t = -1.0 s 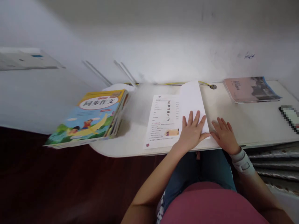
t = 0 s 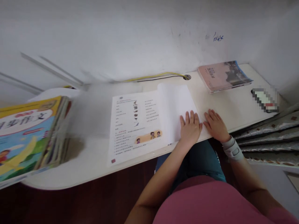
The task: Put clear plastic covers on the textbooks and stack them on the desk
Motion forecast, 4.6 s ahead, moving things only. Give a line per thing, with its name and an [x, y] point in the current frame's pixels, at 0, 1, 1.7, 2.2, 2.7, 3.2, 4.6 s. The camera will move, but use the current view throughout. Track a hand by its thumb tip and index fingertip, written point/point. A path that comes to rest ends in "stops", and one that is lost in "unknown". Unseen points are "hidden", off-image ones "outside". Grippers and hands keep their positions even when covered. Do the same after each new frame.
white encyclopedia textbook with cartoon cover: [156, 121] [158, 120] [159, 122] [161, 123] [160, 123] [161, 123] [163, 122]
left hand: [201, 123]/[197, 114] [204, 123]/[198, 114] [206, 126]/[202, 117] [181, 130]/[176, 117] [184, 133]/[180, 121] [188, 130]/[185, 118] [106, 134]/[119, 128]
right hand: [205, 122]/[204, 114] [208, 120]/[205, 112] [207, 119]/[204, 112] [205, 123]/[205, 114] [203, 125]/[202, 114] [203, 125]/[203, 114] [181, 135]/[180, 123]

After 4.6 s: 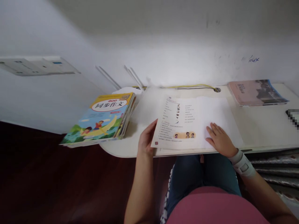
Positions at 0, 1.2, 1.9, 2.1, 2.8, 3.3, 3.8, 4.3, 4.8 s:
left hand: [157, 123]/[162, 121] [159, 138]/[166, 127] [163, 141]/[164, 130] [160, 142]/[163, 131] [157, 138]/[158, 128] [158, 139]/[158, 126] stops
right hand: [207, 138]/[206, 128] [207, 138]/[207, 128] [208, 138]/[208, 128] [208, 139]/[208, 128] [205, 138]/[206, 126] [207, 137]/[208, 124] [206, 135]/[210, 123] [196, 135]/[199, 121] [198, 134]/[201, 120]

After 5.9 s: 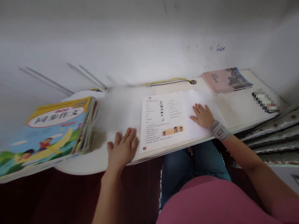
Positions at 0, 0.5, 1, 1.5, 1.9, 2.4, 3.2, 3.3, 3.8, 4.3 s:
white encyclopedia textbook with cartoon cover: [181, 121] [176, 118] [173, 118] [196, 105] [204, 110] [201, 115] [202, 115] [202, 112] [197, 112] [195, 112]
clear plastic book cover: [174, 123] [174, 122] [178, 119] [178, 119] [178, 119] [178, 119] [178, 119] [178, 119] [180, 117] [177, 119]
left hand: [135, 138]/[134, 130] [150, 137]/[150, 128] [142, 133]/[146, 129] [208, 96]/[207, 102] [187, 123]/[183, 116] [187, 126]/[183, 119] [189, 125]/[185, 118] [191, 124]/[186, 116] [163, 127]/[157, 117] [157, 124]/[152, 118]
right hand: [191, 116]/[193, 106] [174, 140]/[173, 129] [174, 140]/[173, 130] [222, 97]/[202, 94] [222, 106]/[212, 106] [223, 111]/[218, 111] [224, 110]/[215, 107] [214, 115]/[205, 110] [178, 133]/[175, 122] [177, 129]/[175, 120]

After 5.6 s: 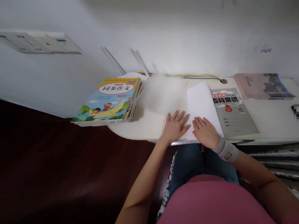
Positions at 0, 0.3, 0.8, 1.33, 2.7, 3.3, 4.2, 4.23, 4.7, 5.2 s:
white encyclopedia textbook with cartoon cover: [220, 112] [218, 112] [218, 114] [220, 114] [217, 115] [215, 112] [213, 114] [213, 114] [210, 115] [210, 115]
left hand: [189, 126]/[189, 115] [189, 126]/[189, 118] [190, 126]/[188, 113] [191, 126]/[188, 112] [184, 123]/[181, 113] [215, 123]/[208, 108] [215, 130]/[207, 117] [216, 131]/[207, 117] [209, 129]/[198, 119] [223, 122]/[211, 111]
right hand: [193, 132]/[193, 122] [192, 107]/[190, 99] [190, 109]/[193, 100] [190, 111]/[193, 102] [188, 108]/[186, 103] [212, 115]/[210, 102] [211, 115]/[207, 105] [211, 114]/[207, 105] [213, 110]/[211, 105] [212, 114]/[207, 106]

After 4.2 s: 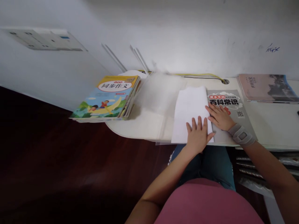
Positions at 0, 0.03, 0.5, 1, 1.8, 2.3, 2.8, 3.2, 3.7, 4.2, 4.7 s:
white encyclopedia textbook with cartoon cover: [211, 116] [211, 116] [208, 117] [208, 117] [207, 118] [205, 117] [221, 112] [226, 119] [220, 122] [216, 123] [213, 118]
clear plastic book cover: [204, 116] [204, 116] [204, 116] [204, 116] [204, 116] [200, 118] [217, 111] [224, 118] [219, 119] [216, 121] [213, 116]
left hand: [213, 134]/[205, 119] [213, 134]/[205, 119] [206, 132]/[196, 120] [221, 125]/[210, 113] [204, 124]/[200, 113] [156, 119]/[154, 122] [207, 109]/[209, 97] [220, 112]/[213, 100] [198, 99]/[194, 102] [194, 95]/[193, 95] [190, 95]/[191, 90]
right hand: [209, 117]/[205, 107] [209, 116]/[206, 106] [211, 112]/[211, 106] [210, 116]/[206, 108] [205, 116]/[203, 109] [189, 124]/[194, 112] [218, 135]/[214, 126] [250, 128]/[250, 121] [245, 106]/[245, 105] [240, 106]/[238, 106] [231, 99]/[230, 95]

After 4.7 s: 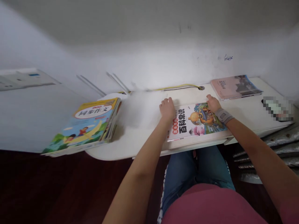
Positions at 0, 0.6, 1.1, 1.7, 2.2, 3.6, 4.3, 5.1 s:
clear plastic book cover: [197, 119] [197, 121] [198, 121] [198, 120] [196, 123] [195, 126] [195, 124] [196, 124]
left hand: [171, 105]/[172, 100] [192, 109]/[185, 104] [190, 110]/[187, 103] [172, 111]/[168, 107] [172, 107]/[169, 100] [171, 108]/[167, 108] [184, 112]/[180, 107] [177, 102]/[175, 101]
right hand: [209, 101]/[207, 98] [201, 98]/[200, 95] [188, 109]/[187, 105] [206, 106]/[204, 101] [208, 106]/[208, 101] [210, 100]/[215, 103] [188, 113]/[187, 106] [211, 111]/[212, 104]

